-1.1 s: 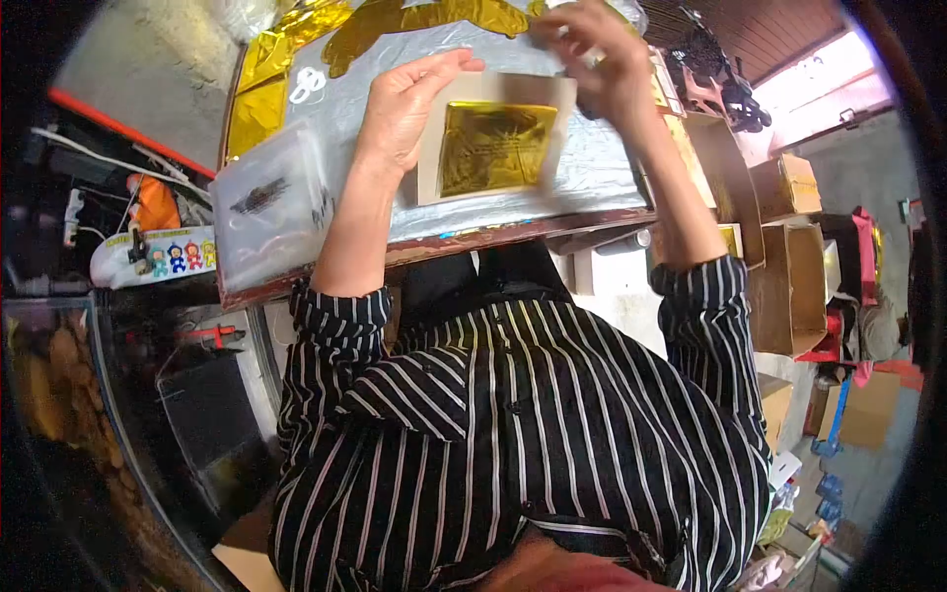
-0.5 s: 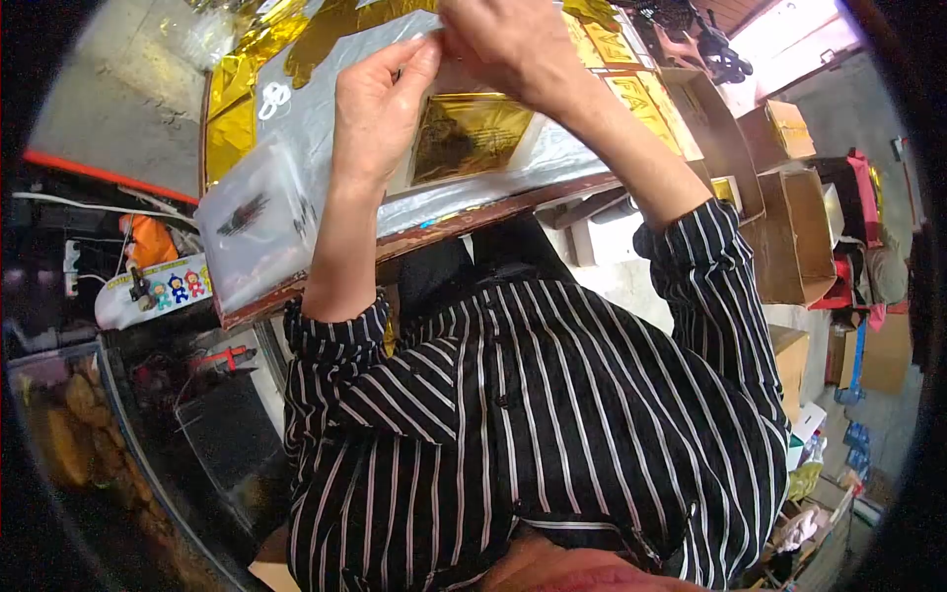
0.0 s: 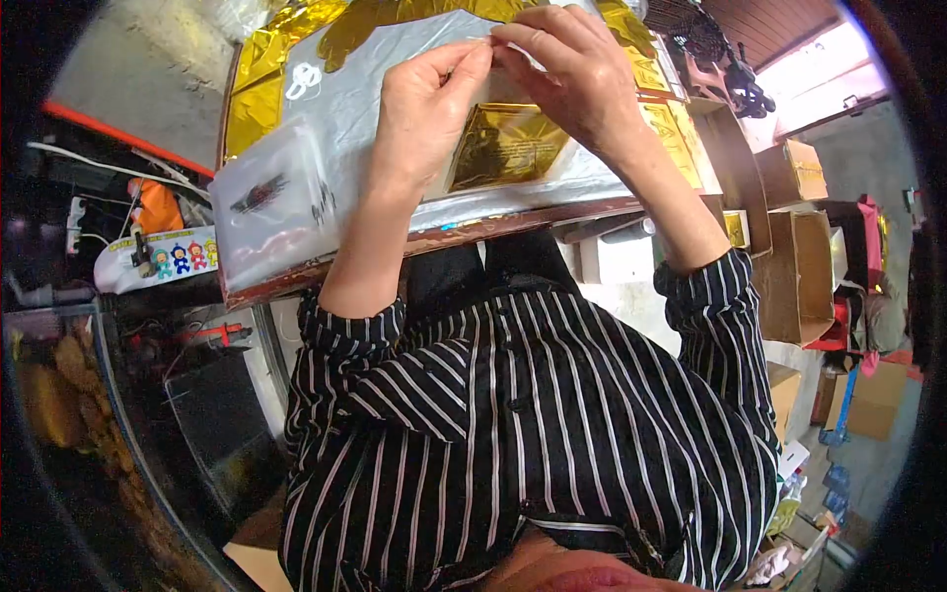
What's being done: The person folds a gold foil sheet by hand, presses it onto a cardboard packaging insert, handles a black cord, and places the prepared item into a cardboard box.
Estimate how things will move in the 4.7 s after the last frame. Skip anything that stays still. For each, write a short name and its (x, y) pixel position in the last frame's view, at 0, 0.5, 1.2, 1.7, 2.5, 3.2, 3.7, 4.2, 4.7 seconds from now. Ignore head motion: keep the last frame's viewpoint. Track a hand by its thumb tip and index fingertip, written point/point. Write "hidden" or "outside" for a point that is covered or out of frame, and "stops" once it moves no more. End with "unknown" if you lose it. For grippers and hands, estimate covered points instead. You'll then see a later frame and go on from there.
beige paper sheet with gold foil square: (505, 141) (499, 143) (500, 151) (507, 137) (462, 148) stops
left hand: (483, 53)/(497, 49) (481, 60)/(490, 52) (490, 70)/(495, 58) (451, 59)/(470, 56) (405, 106)/(407, 94) (423, 116)/(437, 104) (409, 110)/(399, 91) (401, 108)/(401, 90) (399, 105)/(403, 101)
right hand: (508, 51)/(507, 23) (528, 2)/(537, 3) (501, 50)/(506, 41) outside (760, 207)/(761, 197) (497, 116)/(483, 95) (509, 100)/(512, 81) (509, 100)/(506, 63) (512, 99)/(508, 77)

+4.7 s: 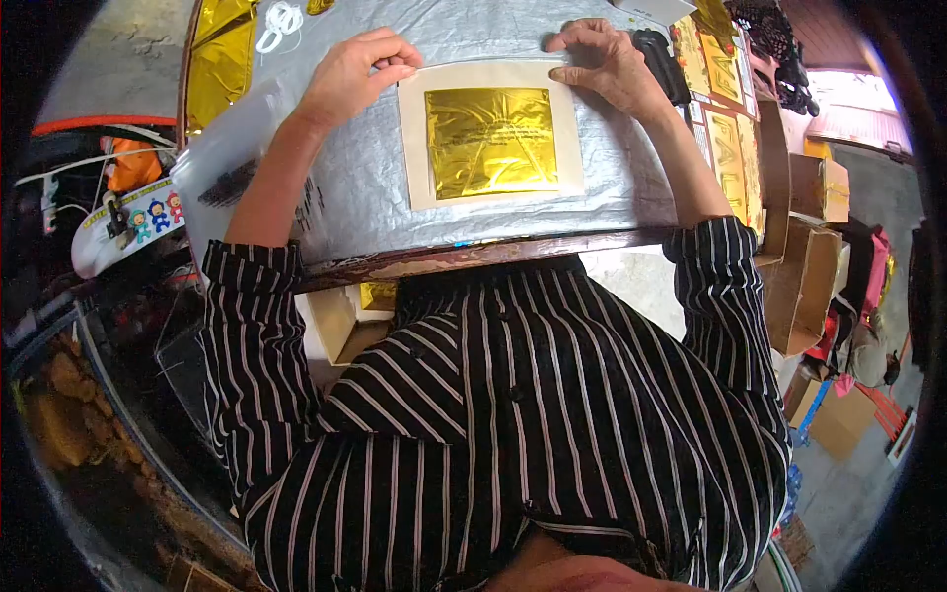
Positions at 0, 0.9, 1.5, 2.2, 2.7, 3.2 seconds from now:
left hand: (406, 70)/(411, 64) (392, 105)/(417, 84) (407, 96)/(437, 66) (361, 114)/(410, 86) (415, 57)/(416, 46) (187, 348)/(195, 308)
right hand: (557, 75)/(557, 45) (586, 80)/(558, 60) (481, 117)/(487, 66) (538, 114)/(550, 62) (539, 115)/(556, 60) (559, 103)/(562, 81)

